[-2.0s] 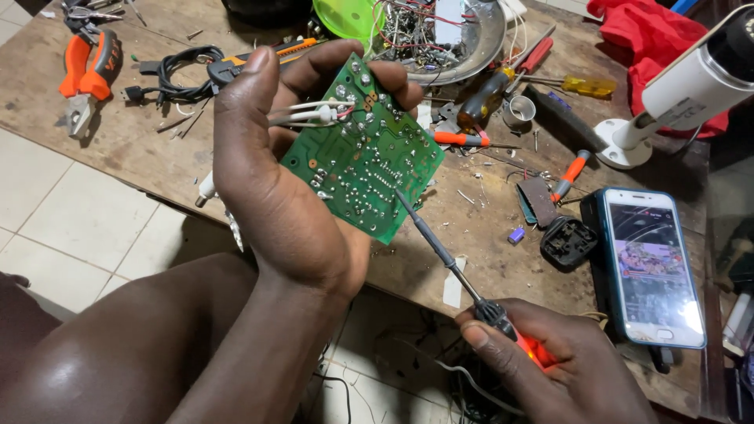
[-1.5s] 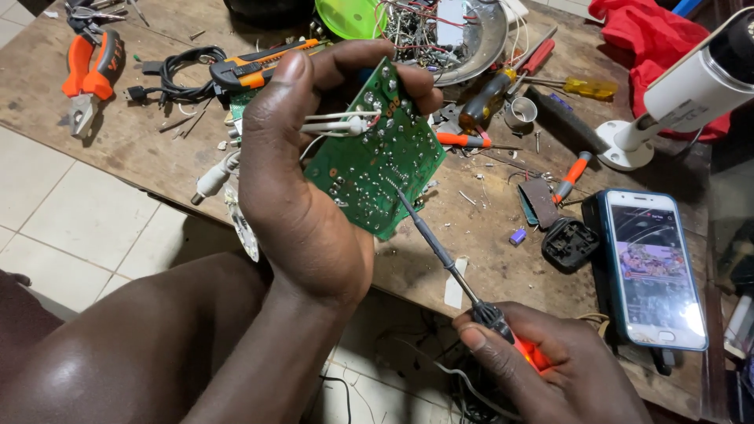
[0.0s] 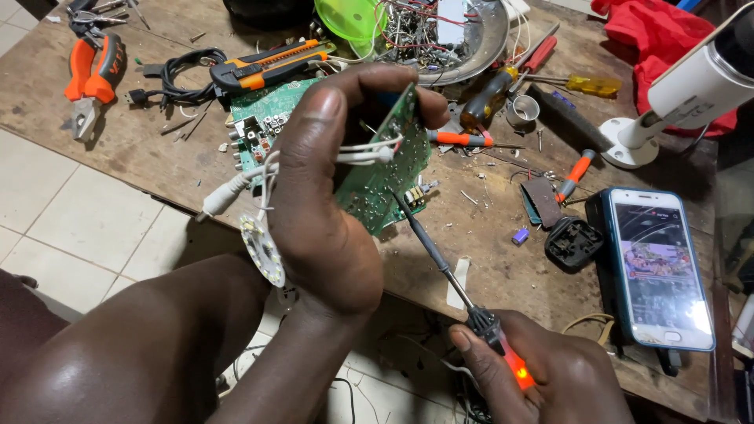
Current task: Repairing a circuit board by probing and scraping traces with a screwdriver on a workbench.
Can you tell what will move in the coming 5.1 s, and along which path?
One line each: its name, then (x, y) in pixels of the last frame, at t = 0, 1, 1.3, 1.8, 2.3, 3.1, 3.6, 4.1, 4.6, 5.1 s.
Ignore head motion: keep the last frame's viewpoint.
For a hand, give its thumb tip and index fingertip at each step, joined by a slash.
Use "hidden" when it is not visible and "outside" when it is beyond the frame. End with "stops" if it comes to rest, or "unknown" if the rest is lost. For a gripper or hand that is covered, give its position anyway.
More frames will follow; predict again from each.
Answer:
green circuit board with white wires: (384, 165) (370, 157) (365, 156) (380, 163) (370, 158) (371, 156) (381, 160) (383, 165) (378, 166) (374, 165)
soldering iron with glowing red handle: (475, 312) (482, 306) (487, 303) (482, 306) (477, 311) (482, 309) (485, 307) (484, 310) (489, 304) (493, 307)
left hand: (318, 104)/(406, 79) (269, 77)/(363, 58) (258, 73)/(353, 66) (295, 78)/(397, 68) (269, 62)/(373, 61) (263, 56)/(378, 53) (281, 51)/(406, 61) (288, 61)/(408, 72) (282, 67)/(402, 71) (262, 53)/(388, 68)
right hand: (463, 338)/(469, 348) (471, 334)/(471, 336) (476, 332)/(473, 324) (473, 333)/(471, 327) (467, 343)/(468, 357) (470, 341)/(471, 355) (473, 335)/(471, 334) (472, 338)/(467, 344) (476, 330)/(486, 303) (484, 335)/(485, 328)

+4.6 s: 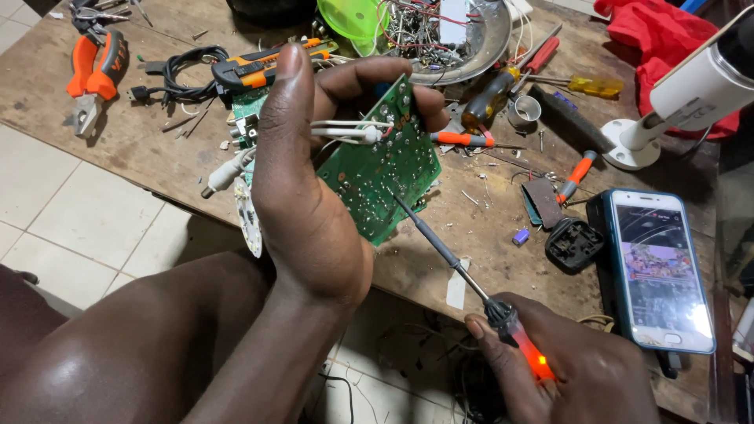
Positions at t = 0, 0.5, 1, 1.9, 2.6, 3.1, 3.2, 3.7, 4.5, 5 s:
soldering iron with glowing red handle: (490, 304) (494, 307) (501, 307) (507, 308) (504, 307) (499, 306) (497, 305) (491, 305) (492, 306) (497, 301)
left hand: (286, 63)/(406, 68) (267, 48)/(392, 65) (278, 44)/(408, 71) (277, 42)/(414, 81) (282, 41)/(417, 78) (283, 44)/(413, 78) (285, 43)/(413, 76) (272, 47)/(395, 69) stops
right hand: (477, 330)/(487, 302) (485, 334)/(487, 327) (492, 337)/(487, 320) (502, 337)/(503, 331) (495, 336)/(498, 324) (489, 334)/(489, 322) (489, 333)/(489, 323) (484, 332)/(486, 329) (485, 333)/(486, 324) (488, 328)/(490, 320)

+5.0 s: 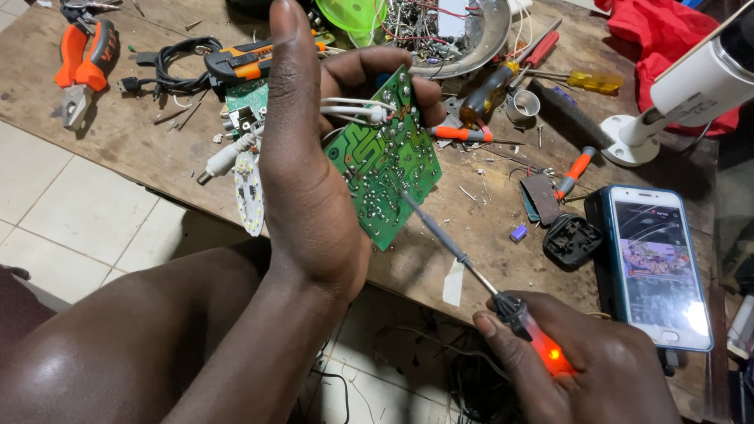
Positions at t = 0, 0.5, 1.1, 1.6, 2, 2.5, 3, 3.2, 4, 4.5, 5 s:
left hand: (280, 32)/(406, 64) (279, 29)/(406, 62) (288, 29)/(407, 62) (267, 30)/(395, 66) (265, 30)/(395, 63) (265, 30)/(395, 60) (268, 30)/(395, 62) (267, 34)/(395, 63) (278, 38)/(409, 69) (279, 35)/(408, 69) (272, 39)/(401, 68)
right hand: (490, 324)/(491, 316) (485, 327)/(484, 322) (486, 323)/(488, 315) (482, 324)/(497, 339) (479, 329)/(483, 318) (479, 328)/(483, 321) (482, 328)/(485, 325) (481, 332)/(484, 329) (485, 331)/(488, 310) (487, 332)/(499, 302) (485, 331)/(490, 313)

